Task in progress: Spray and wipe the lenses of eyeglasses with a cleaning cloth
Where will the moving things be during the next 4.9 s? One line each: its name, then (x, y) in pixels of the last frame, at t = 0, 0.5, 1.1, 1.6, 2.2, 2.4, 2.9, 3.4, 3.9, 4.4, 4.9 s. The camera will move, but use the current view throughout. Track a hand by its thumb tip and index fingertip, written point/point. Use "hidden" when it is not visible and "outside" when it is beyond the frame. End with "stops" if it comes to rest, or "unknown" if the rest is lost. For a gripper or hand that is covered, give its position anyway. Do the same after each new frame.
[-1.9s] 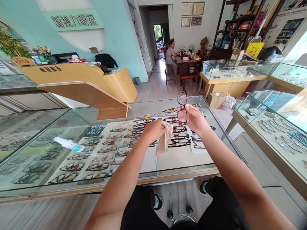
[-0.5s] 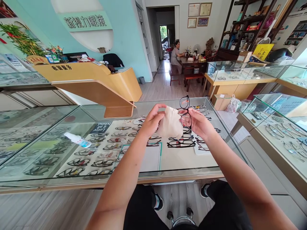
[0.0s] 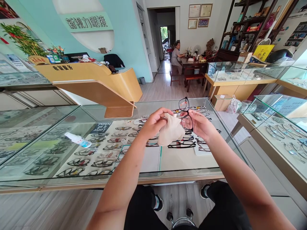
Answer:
dark blue-black framed eyeglasses: (186, 114) (187, 114) (184, 117) (184, 120) (185, 119) (184, 119) (184, 119) (185, 119) (184, 117) stops
beige cleaning cloth: (171, 130) (173, 134) (171, 144) (170, 141) (169, 140) (169, 139) (168, 140) (168, 138) (167, 133) stops
left hand: (166, 123)/(171, 116) (169, 124)/(164, 125) (170, 131)/(164, 132) (167, 130)/(158, 129) (167, 128)/(158, 127) (167, 127)/(159, 126) (165, 127)/(158, 127) (165, 126)/(158, 126) (164, 116)/(156, 118) stops
right hand: (189, 114)/(189, 114) (191, 114)/(190, 115) (187, 117)/(187, 118) (186, 120)/(185, 121) (188, 118)/(187, 119) (189, 119)/(187, 120) (187, 118)/(185, 119) (188, 118)/(185, 119) (187, 116)/(186, 118) (187, 115)/(187, 116) (188, 115)/(188, 116)

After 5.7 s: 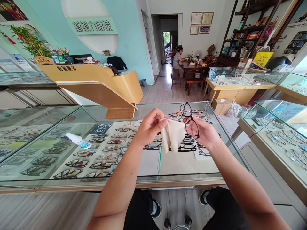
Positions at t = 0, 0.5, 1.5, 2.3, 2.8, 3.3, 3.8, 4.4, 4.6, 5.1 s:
dark blue-black framed eyeglasses: (189, 119) (196, 116) (187, 117) (187, 118) (186, 119) (184, 119) (182, 117) (183, 122) stops
beige cleaning cloth: (173, 134) (177, 134) (181, 135) (183, 133) (186, 134) (179, 136) (182, 133) (179, 137) (185, 137) (180, 139)
left hand: (168, 122)/(161, 122) (171, 124)/(169, 118) (185, 127)/(182, 130) (190, 132)/(188, 131) (191, 135)/(189, 134) (183, 126)/(181, 128) (176, 122)/(175, 131) (180, 124)/(182, 127) (185, 130)/(188, 129) (180, 124)/(181, 130)
right hand: (192, 118)/(191, 119) (199, 115)/(198, 115) (189, 119)/(188, 121) (190, 121)/(189, 122) (189, 120)/(188, 122) (187, 123)/(185, 123) (191, 118)/(190, 130) (184, 125)/(184, 129) (188, 121)/(187, 124) (186, 123)/(184, 127)

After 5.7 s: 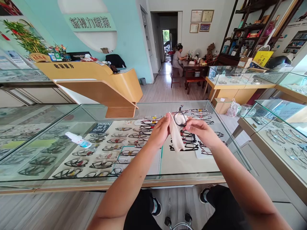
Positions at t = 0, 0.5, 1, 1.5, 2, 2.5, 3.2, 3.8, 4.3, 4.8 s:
dark blue-black framed eyeglasses: (181, 123) (180, 124) (180, 125) (179, 127) (179, 126) (181, 125) (181, 126) (182, 127) (183, 128) (207, 82)
beige cleaning cloth: (176, 133) (178, 127) (175, 133) (176, 135) (175, 137) (177, 130) (177, 127) (178, 127) (172, 132) (155, 85)
left hand: (170, 114)/(176, 118) (179, 121)/(179, 123) (186, 128)/(181, 124) (179, 122)/(181, 126) (185, 127)/(180, 128) (183, 127)/(181, 122) (184, 129)/(179, 120) (183, 127)/(179, 120) (167, 112)/(171, 120) (190, 97)/(172, 68)
right hand: (185, 127)/(185, 131) (184, 128)/(184, 131) (182, 132)/(180, 134) (183, 133)/(182, 136) (182, 135)/(180, 138) (185, 129)/(183, 132) (185, 130)/(183, 133) (185, 129)/(183, 132) (186, 129)/(185, 133) (210, 80)/(211, 93)

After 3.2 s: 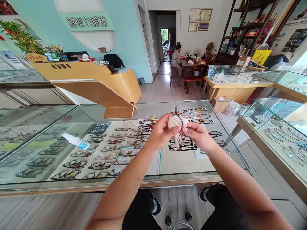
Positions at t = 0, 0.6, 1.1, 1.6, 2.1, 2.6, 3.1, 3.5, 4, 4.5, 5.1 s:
dark blue-black framed eyeglasses: (179, 126) (180, 127) (181, 128) (203, 81) (197, 95) (171, 64) (176, 65) (183, 61) (186, 59) (178, 61) (175, 66)
beige cleaning cloth: (175, 127) (176, 127) (171, 132) (150, 84) (166, 96) (131, 81) (136, 82) (140, 84) (146, 86) (136, 82) (137, 85)
left hand: (183, 129)/(177, 120) (181, 127)/(178, 120) (164, 112)/(169, 120) (187, 97)/(168, 67) (194, 104)/(189, 71) (169, 79)/(146, 48) (170, 80)/(150, 51) (169, 75)/(149, 54) (165, 71)/(153, 56) (172, 73)/(143, 48) (173, 75)/(144, 51)
right hand: (183, 130)/(181, 133) (183, 129)/(181, 132) (185, 129)/(183, 133) (207, 79)/(208, 93) (201, 89)/(201, 104) (193, 85)/(208, 55) (195, 81)/(208, 57) (199, 78)/(220, 48) (203, 73)/(222, 47) (197, 75)/(200, 59) (193, 78)/(193, 68)

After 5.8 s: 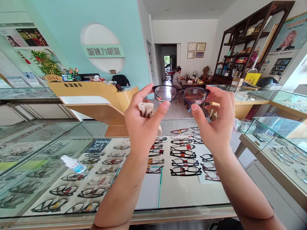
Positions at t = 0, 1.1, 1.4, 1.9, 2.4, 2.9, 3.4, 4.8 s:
dark blue-black framed eyeglasses: (180, 94) (178, 97) (180, 98) (181, 98) (182, 99) (185, 102) (185, 101) (181, 100)
beige cleaning cloth: (146, 110) (152, 118) (152, 121) (153, 115) (153, 119) (156, 125) (157, 119) (155, 122)
left hand: (169, 103)/(153, 85) (177, 107)/(146, 89) (178, 108)/(143, 89) (178, 107)/(155, 88) (181, 111)/(150, 89) (183, 114)/(146, 92) (185, 113)/(154, 89) (176, 105)/(151, 88)
right hand: (195, 107)/(204, 88) (202, 108)/(203, 86) (206, 107)/(210, 83) (217, 104)/(210, 91) (220, 102)/(209, 92) (222, 99)/(208, 92) (221, 98)/(208, 93) (216, 100)/(206, 98)

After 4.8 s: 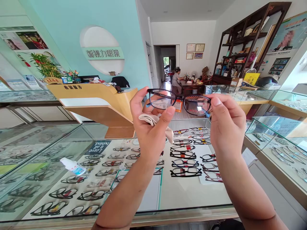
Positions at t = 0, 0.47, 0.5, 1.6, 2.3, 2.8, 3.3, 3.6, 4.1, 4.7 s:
dark blue-black framed eyeglasses: (180, 101) (182, 97) (184, 98) (217, 106) (206, 140) (207, 147) (206, 148) (206, 147) (208, 148) (208, 148)
beige cleaning cloth: (153, 123) (173, 142) (174, 142) (168, 128) (175, 134) (177, 135) (177, 136) (177, 136) (177, 137) (178, 139)
black eyeglasses with yellow tag: hidden hidden hidden hidden hidden (204, 142) (204, 142) (204, 142) (204, 142) (209, 134)
left hand: (175, 106)/(150, 90) (174, 100)/(177, 109) (176, 102)/(178, 110) (187, 128)/(176, 130) (193, 135)/(179, 133) (196, 138)/(181, 135) (196, 139)/(181, 137) (196, 140)/(181, 137) (195, 141)/(182, 138) (195, 143)/(182, 139)
right hand: (214, 101)/(204, 99) (188, 117)/(189, 97) (186, 117)/(187, 98) (202, 114)/(206, 109) (207, 137)/(208, 137) (214, 150)/(210, 149) (213, 148)/(209, 148) (212, 149)/(209, 147) (207, 141)/(204, 141) (207, 131)/(206, 131)

